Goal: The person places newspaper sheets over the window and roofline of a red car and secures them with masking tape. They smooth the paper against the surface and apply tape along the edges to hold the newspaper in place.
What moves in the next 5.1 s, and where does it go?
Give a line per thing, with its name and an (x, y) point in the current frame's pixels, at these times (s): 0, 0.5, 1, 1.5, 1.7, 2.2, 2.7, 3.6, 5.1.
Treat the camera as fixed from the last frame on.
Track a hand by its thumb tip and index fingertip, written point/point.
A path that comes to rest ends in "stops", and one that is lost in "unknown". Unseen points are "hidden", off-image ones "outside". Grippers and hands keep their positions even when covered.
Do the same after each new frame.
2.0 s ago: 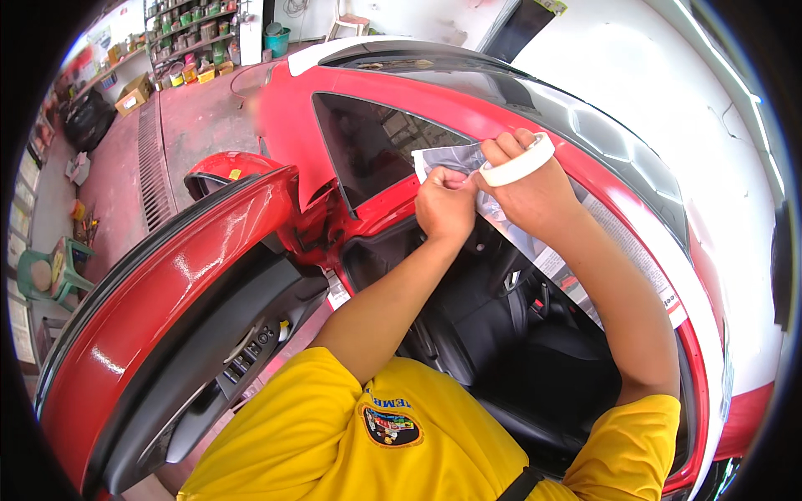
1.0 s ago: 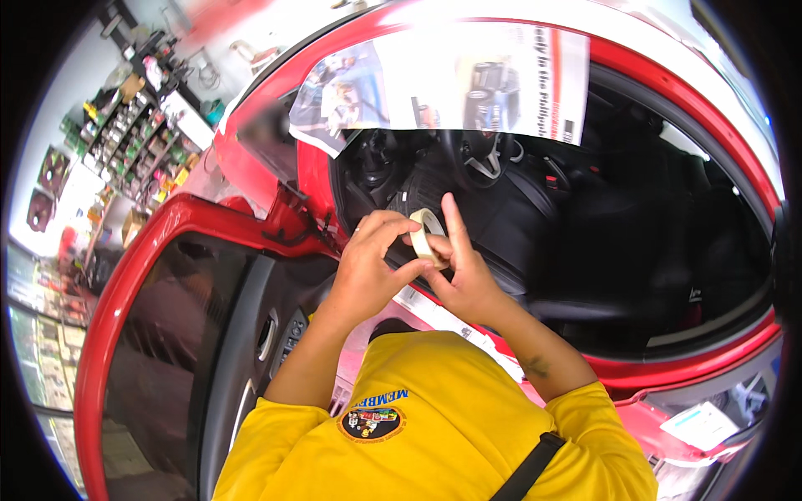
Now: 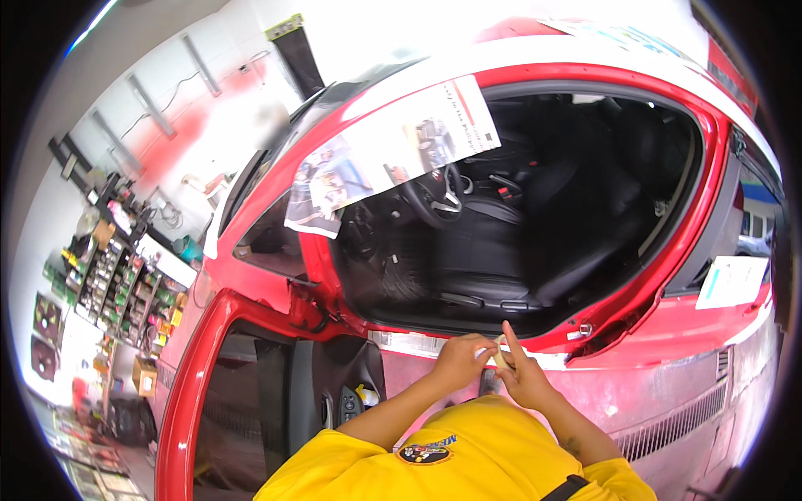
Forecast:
masking tape roll: (504, 352) (521, 341) (553, 211) (558, 175) (531, 144) (519, 137) (538, 143) (550, 458) (769, 298)
short strip of masking tape: hidden (495, 345) (505, 229) (534, 140) (485, 118) (477, 103) (471, 103) hidden hidden
left hand: (491, 356)/(493, 343) (487, 345)/(484, 342) (483, 228)/(479, 223) (430, 140)/(455, 133) (453, 131)/(475, 122) (466, 124)/(474, 118) (462, 131)/(469, 120) (588, 272)/(597, 264) (724, 292)/(726, 288)
right hand: (501, 374)/(508, 322) (508, 343)/(512, 320) (512, 234)/(503, 228) (543, 155)/(536, 160) (497, 123)/(490, 128) (484, 105)/(478, 111) (499, 115)/(502, 133) (544, 428)/(546, 433) (754, 301)/(757, 286)

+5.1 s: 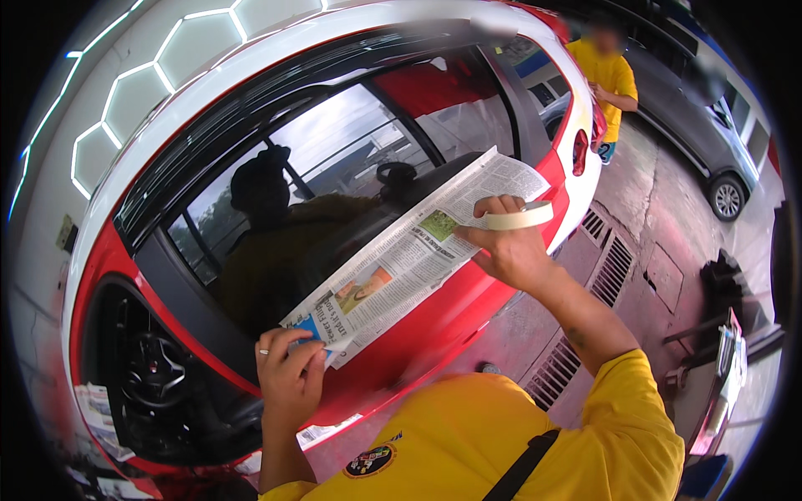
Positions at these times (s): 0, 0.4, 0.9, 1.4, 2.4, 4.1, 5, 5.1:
masking tape roll: (518, 215) (425, 94) (482, 212) (532, 174) (418, 199) (418, 252) outside outside
newspaper sheet with black-and-white photos and a blue patch: (407, 261) (367, 205) (371, 191) (367, 201) (359, 214) (360, 230) (211, 466) (195, 465)
left hand: (320, 353)/(319, 346) (402, 304)/(393, 291) (437, 242)/(410, 212) (397, 278)/(360, 253) (289, 332)/(288, 321) (351, 384)/(347, 369) (341, 488)/(303, 474) (339, 489)/(303, 473)
right hand: (478, 252)/(461, 233) (407, 150)/(407, 140) (442, 233)/(431, 207) (492, 189)/(486, 162) (370, 235)/(346, 214) (383, 317)/(362, 316) outside outside

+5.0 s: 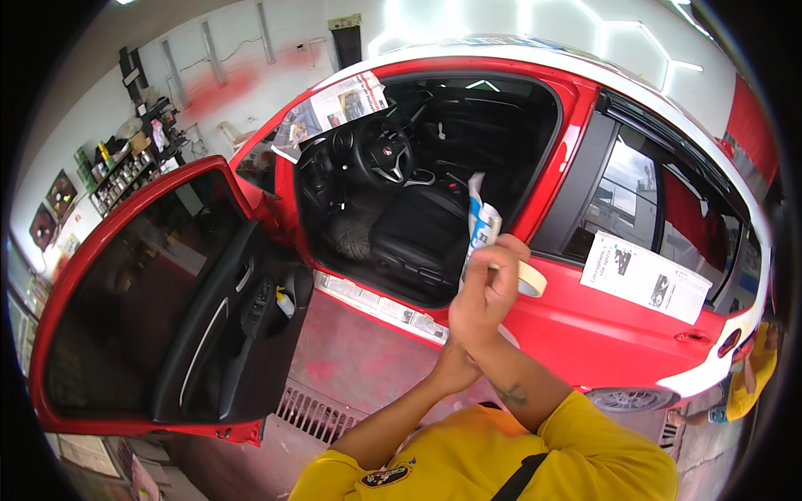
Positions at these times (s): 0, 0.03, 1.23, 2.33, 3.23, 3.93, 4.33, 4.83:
masking tape roll: (526, 278) (508, 272) hidden (540, 64) (534, 49) (537, 53) (536, 51) (533, 47)
newspaper sheet with black-and-white photos and a blue patch: (480, 225) (464, 211) (429, 157) (450, 109) (453, 96) stops
left hand: (491, 352)/(481, 315) (488, 351)/(479, 314) (355, 144)/(361, 143) (384, 90)/(386, 82) (372, 85)/(371, 82) (375, 77)/(373, 78) stops
right hand: (473, 254)/(472, 251) (461, 251)/(455, 249) (502, 158)/(507, 148) (509, 86)/(518, 85) (501, 66)/(516, 69) stops

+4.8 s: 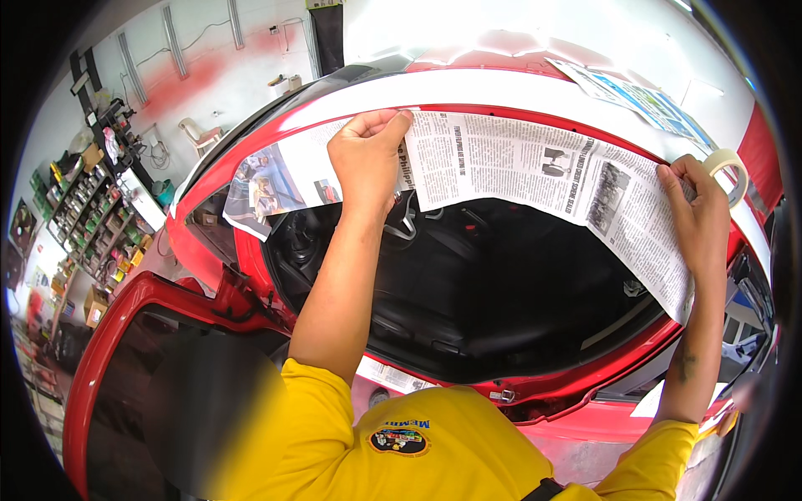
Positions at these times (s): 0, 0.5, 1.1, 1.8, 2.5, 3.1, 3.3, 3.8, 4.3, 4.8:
masking tape roll: (723, 179) (720, 177) (720, 178) (729, 218) (706, 229) (716, 181) (725, 184) (713, 200) (713, 188) (716, 186)
newspaper sheet with black-and-white photos and a blue patch: (551, 169) (550, 165) (551, 164) (546, 210) (536, 226) (557, 171) (561, 166) (552, 191) (554, 170) (560, 170)
left hand: (408, 113)/(402, 114) (408, 114)/(402, 116) (406, 114)/(393, 135) (442, 163)/(412, 117) (442, 162)/(408, 117) (464, 160)/(425, 115) (467, 160)/(432, 117) (454, 156)/(419, 115) (453, 154)/(420, 114) (485, 159)/(433, 114)
right hand: (665, 169)/(676, 180) (664, 165)/(675, 178) (662, 164)/(674, 177) (672, 212)/(684, 224) (658, 242)/(666, 263) (663, 164)/(671, 178) (669, 165)/(678, 180) (662, 195)/(672, 211) (658, 168)/(667, 181) (658, 162)/(669, 174)

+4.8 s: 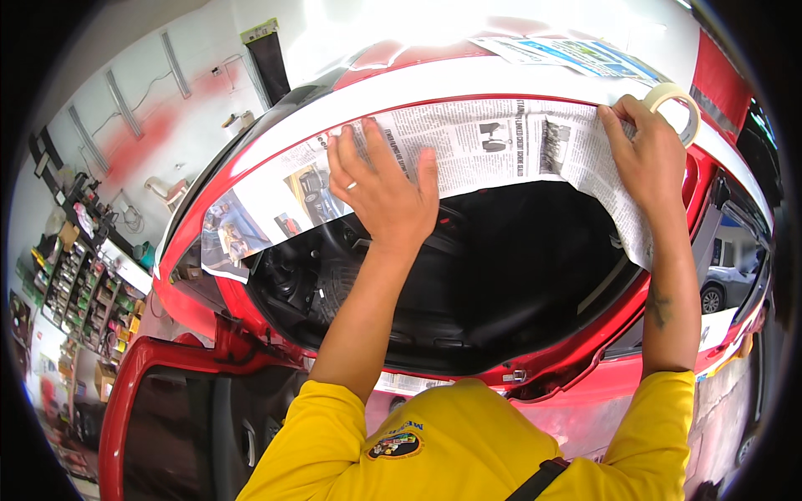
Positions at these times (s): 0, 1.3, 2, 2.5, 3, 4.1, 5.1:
masking tape roll: (670, 116) (665, 127) (667, 128) (702, 168) (718, 179) stops
newspaper sheet with black-and-white photos and a blue patch: (504, 144) (508, 145) (499, 143) (512, 137) (535, 135) (532, 131) (518, 136)
left hand: (429, 153)/(367, 124) (546, 162)/(498, 99) (552, 167)/(520, 104) (575, 165)/(551, 102) (564, 160)/(542, 99) (565, 162)/(552, 100) (613, 190)/(626, 138)
right hand: (603, 109)/(619, 118) (595, 113)/(610, 121) (594, 113)/(610, 122) (660, 161)/(667, 162) (680, 151)/(682, 156) (677, 151)/(677, 157) (674, 143)/(685, 155)

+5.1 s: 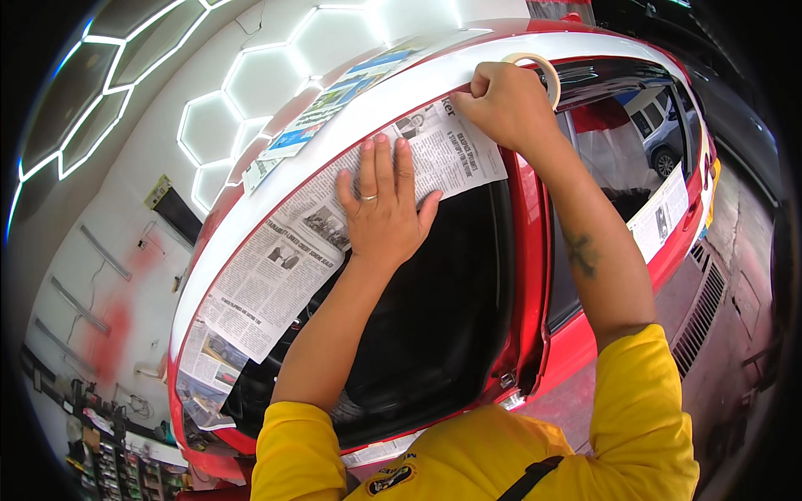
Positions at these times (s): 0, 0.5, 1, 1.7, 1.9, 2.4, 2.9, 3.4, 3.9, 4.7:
masking tape roll: (531, 83) (618, 229) (591, 274) (430, 378) (375, 373) (384, 410) (461, 441) (512, 478) (568, 482) (634, 373)
newspaper sheet with black-and-white photos and a blue patch: (332, 213) (324, 216) (341, 197) stops
red car door: outside outside outside outside outside outside outside outside outside (556, 421)
left hand: (435, 194)/(403, 145) (483, 178)/(494, 127) (437, 214)/(419, 150) (282, 381)/(253, 365) (316, 412)/(302, 400) (381, 434)/(367, 409) outside unknown
right hand: (460, 98)/(484, 96) (575, 217)/(590, 234) (552, 277)/(569, 289) (427, 384)/(423, 351) (382, 398)/(380, 351) (391, 434)/(365, 392) (468, 452)/(438, 434) (521, 484)/(490, 481) (576, 488)/(548, 490) (639, 382)/(618, 370)

